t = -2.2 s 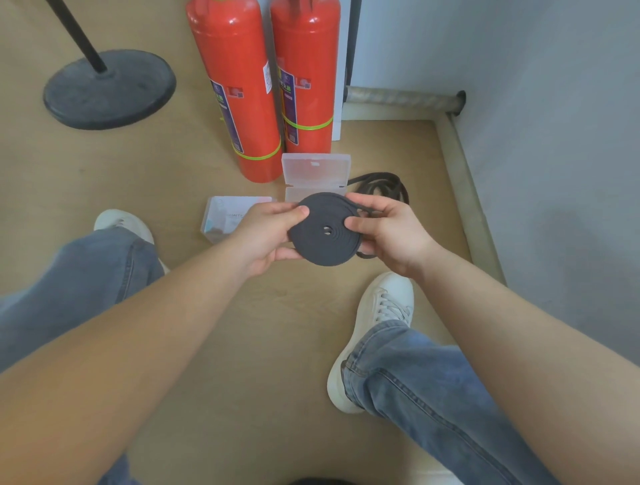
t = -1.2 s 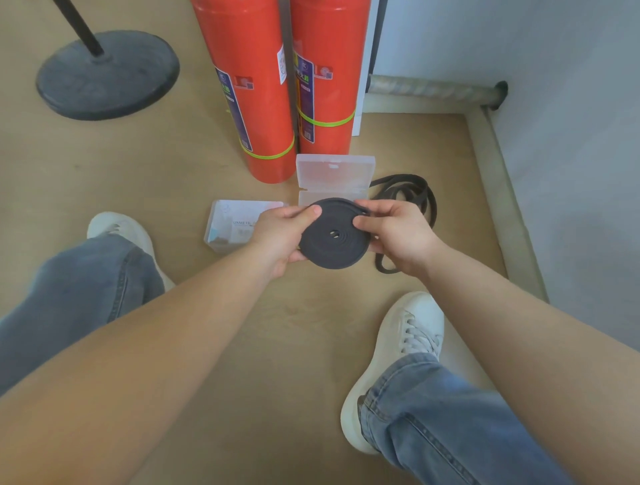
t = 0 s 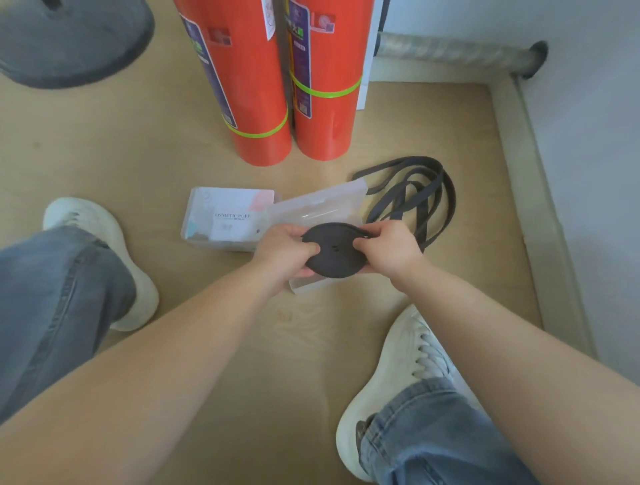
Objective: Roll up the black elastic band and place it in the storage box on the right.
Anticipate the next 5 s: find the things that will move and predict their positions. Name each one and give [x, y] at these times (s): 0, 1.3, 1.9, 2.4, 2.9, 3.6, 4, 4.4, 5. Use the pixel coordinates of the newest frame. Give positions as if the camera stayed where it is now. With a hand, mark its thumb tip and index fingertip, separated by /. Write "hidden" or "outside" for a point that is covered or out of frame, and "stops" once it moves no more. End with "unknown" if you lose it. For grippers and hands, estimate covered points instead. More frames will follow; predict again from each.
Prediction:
black elastic band: [336, 250] [323, 254] [321, 256] [322, 252] [324, 254] [346, 258] [321, 268] stops
black elastic band: [412, 198] [412, 198] [412, 198] [412, 198] [412, 198] [414, 198] [417, 206] [429, 210] [451, 293]
left hand: [315, 247]/[311, 233] [320, 281]/[313, 257] [306, 274]/[310, 277] [306, 267]/[311, 265] [308, 259]/[308, 263] [338, 252]/[351, 245] [366, 255]/[377, 246] [387, 247]/[399, 226] [440, 221]/[464, 209]
right hand: [360, 243]/[351, 235] [325, 277]/[331, 256] [327, 275]/[334, 261] [334, 267]/[335, 257] [338, 262]/[340, 255] [403, 253]/[399, 228] [397, 260]/[398, 258] [436, 230]/[441, 232] [478, 250]/[490, 243]

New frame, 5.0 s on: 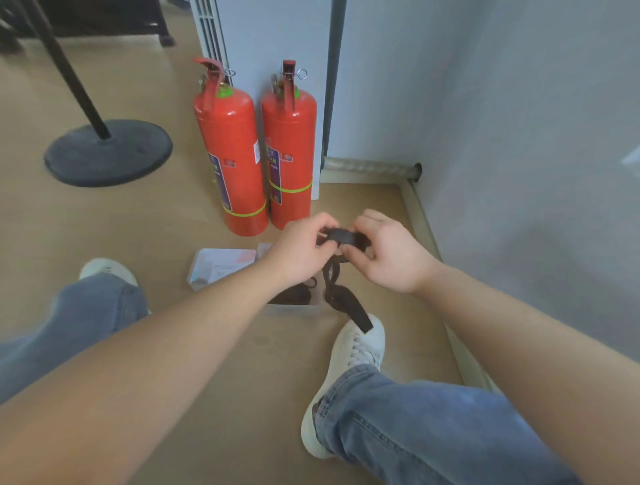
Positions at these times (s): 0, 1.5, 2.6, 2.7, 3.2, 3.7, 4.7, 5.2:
black elastic band: [338, 268] [325, 302] [321, 315] [320, 313] [316, 316] [317, 309] [315, 315] [316, 305]
left hand: [333, 240]/[340, 233] [307, 265]/[309, 251] [297, 276]/[295, 268] [297, 269]/[294, 260] [301, 303]/[299, 294] [300, 283]/[303, 263] [307, 296]/[306, 297] [306, 274]/[311, 271]
right hand: [345, 247]/[348, 244] [315, 266]/[310, 249] [312, 280]/[308, 270] [313, 276]/[309, 271] [314, 296]/[311, 286] [312, 283]/[310, 278] [309, 300]/[295, 285] [309, 281]/[311, 268]

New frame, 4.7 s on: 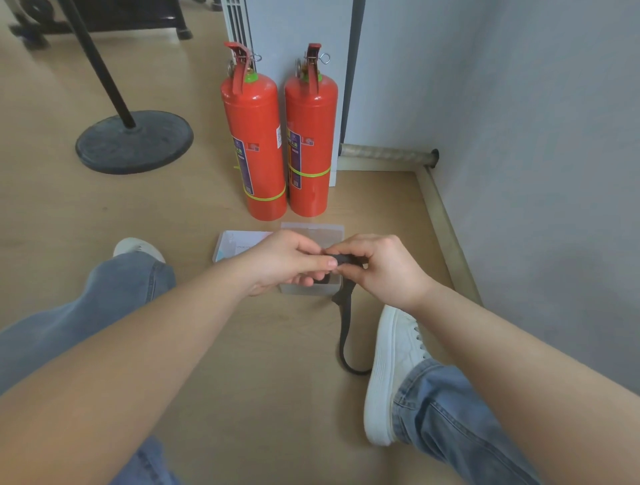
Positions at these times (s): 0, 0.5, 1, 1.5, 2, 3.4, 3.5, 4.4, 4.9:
black elastic band: [345, 277] [346, 267] [342, 262] [341, 255] [343, 253] [342, 242] [340, 243] [333, 237] [337, 243]
left hand: [335, 262]/[334, 264] [335, 241]/[340, 238] [331, 255]/[331, 237] [331, 239]/[335, 229] [335, 247]/[342, 232] [335, 252]/[340, 230] [334, 251]/[340, 232] [328, 237]/[332, 229] [333, 246]/[340, 239]
right hand: [337, 266]/[325, 252] [338, 248]/[340, 236] [340, 251]/[346, 237] [341, 239]/[340, 231] [340, 245]/[341, 232] [341, 248]/[338, 245] [337, 248]/[335, 245] [341, 247]/[336, 234] [337, 255]/[337, 249]

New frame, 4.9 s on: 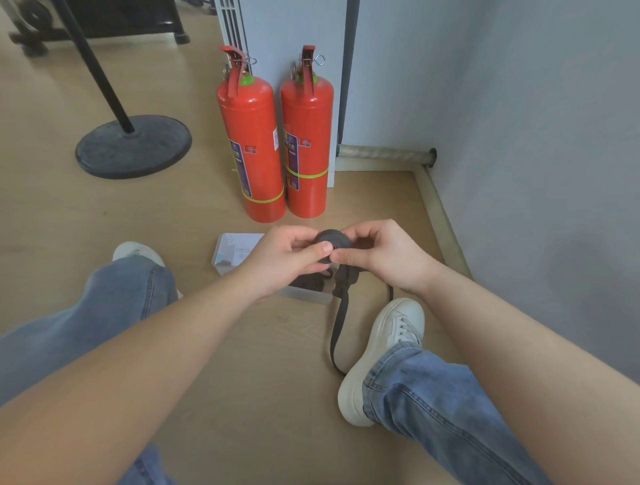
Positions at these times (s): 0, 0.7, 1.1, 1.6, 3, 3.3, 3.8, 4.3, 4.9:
left hand: [328, 247]/[336, 240] [325, 251]/[331, 240] [319, 233]/[323, 223] [328, 257]/[334, 237] [328, 252]/[329, 239] [327, 250]/[328, 241] [322, 244]/[321, 231] [322, 248]/[325, 233] [324, 254]/[326, 238]

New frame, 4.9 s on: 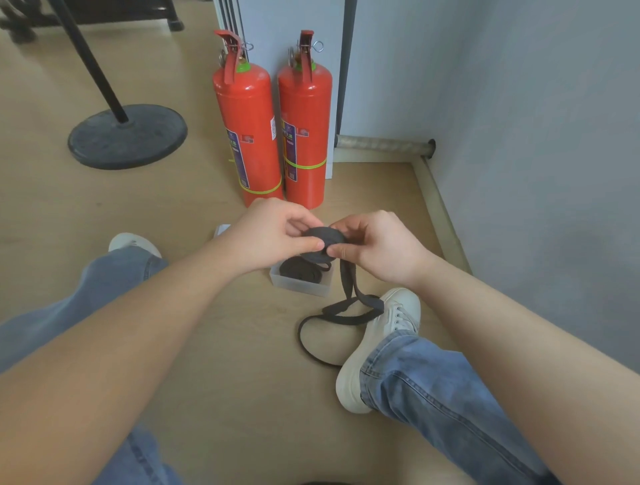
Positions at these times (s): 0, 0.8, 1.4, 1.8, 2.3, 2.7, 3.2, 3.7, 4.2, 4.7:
left hand: [323, 243]/[325, 227] [325, 238]/[328, 225] [322, 238]/[329, 221] [321, 252]/[322, 229] [327, 263]/[321, 236] [318, 246]/[317, 230] [321, 240]/[323, 223] [321, 268]/[321, 247] [330, 255]/[327, 237] [329, 251]/[328, 237]
right hand: [331, 248]/[325, 239] [336, 243]/[332, 228] [334, 248]/[328, 235] [339, 253]/[334, 238] [340, 254]/[335, 245] [335, 247]/[330, 230] [342, 245]/[338, 235] [330, 262]/[329, 249] [333, 249]/[326, 237] [327, 251]/[333, 253]

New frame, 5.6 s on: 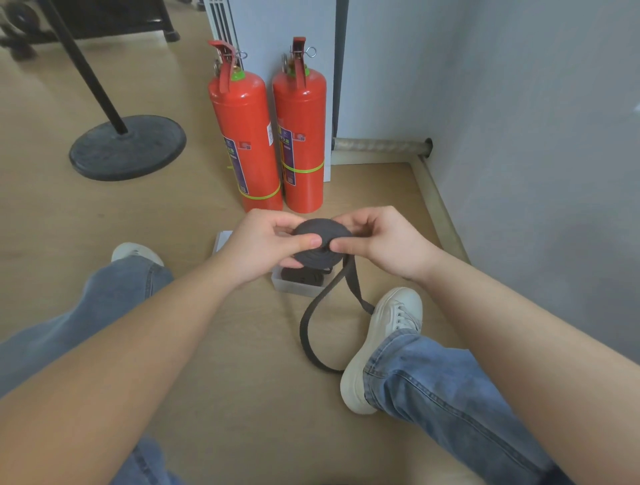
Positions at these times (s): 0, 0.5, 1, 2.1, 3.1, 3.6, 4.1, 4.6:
black elastic band: [321, 243] [322, 247] [325, 235] [315, 231] [314, 248] [320, 256] [320, 244] [315, 245]
left hand: [319, 240]/[320, 230] [316, 240]/[317, 221] [312, 230]/[315, 219] [310, 223]/[308, 209] [319, 239]/[325, 228] [322, 245]/[328, 226] [310, 232]/[314, 222] [316, 240]/[320, 225]
right hand: [334, 245]/[327, 234] [336, 245]/[331, 237] [338, 230]/[330, 215] [348, 230]/[334, 222] [334, 244]/[326, 230] [333, 251]/[329, 245] [340, 245]/[336, 234] [332, 241]/[325, 229]

